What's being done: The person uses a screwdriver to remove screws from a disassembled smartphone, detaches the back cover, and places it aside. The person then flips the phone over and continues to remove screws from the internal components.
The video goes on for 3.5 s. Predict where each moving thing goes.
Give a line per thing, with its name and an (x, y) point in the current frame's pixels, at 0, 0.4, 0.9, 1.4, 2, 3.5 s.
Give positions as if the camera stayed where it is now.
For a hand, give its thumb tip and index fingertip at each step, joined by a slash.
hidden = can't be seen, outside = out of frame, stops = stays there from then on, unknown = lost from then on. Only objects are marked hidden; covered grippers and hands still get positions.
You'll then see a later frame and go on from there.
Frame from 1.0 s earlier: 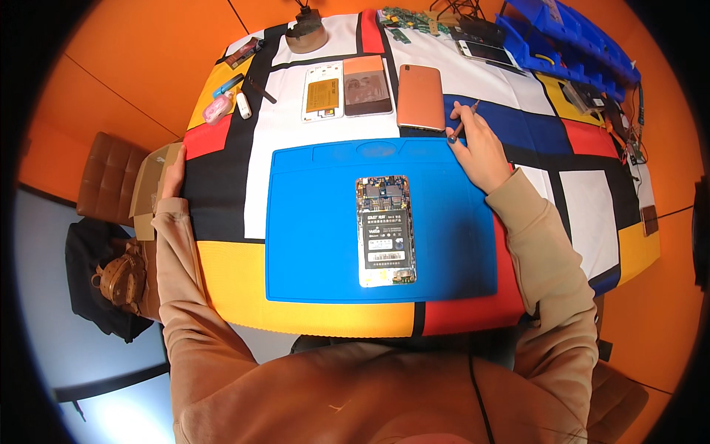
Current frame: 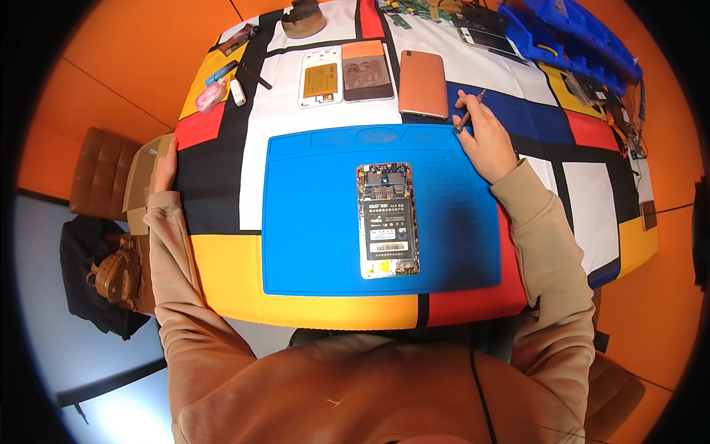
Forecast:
dark gray precision screwdriver: (468, 114) (468, 113) (480, 112) (390, 133) (389, 131) (380, 136)
left hand: (172, 140)/(172, 153) (224, 169)/(220, 149) (330, 340)/(341, 330) (340, 337)/(345, 325) (334, 332)/(336, 320) (334, 337)/(337, 324)
right hand: (457, 123)/(461, 98) (460, 122)/(461, 100) (458, 104)/(440, 111) (371, 135)/(371, 162) (374, 130)/(368, 156) (367, 143)/(365, 117)

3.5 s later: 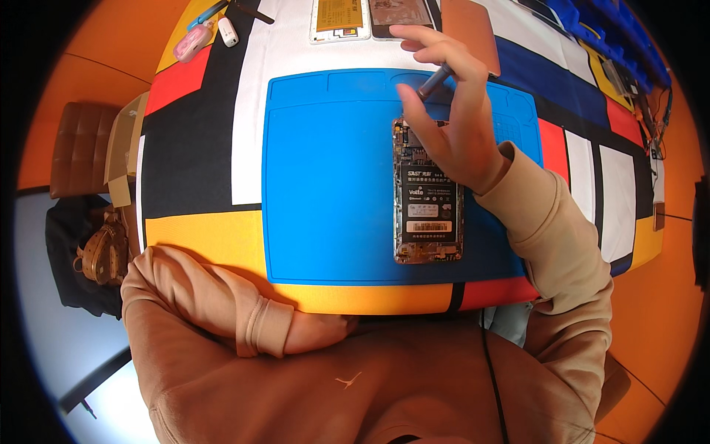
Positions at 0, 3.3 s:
dark gray precision screwdriver: (430, 84) (420, 64)
right hand: (407, 91)/(416, 57) (418, 65)/(422, 34)

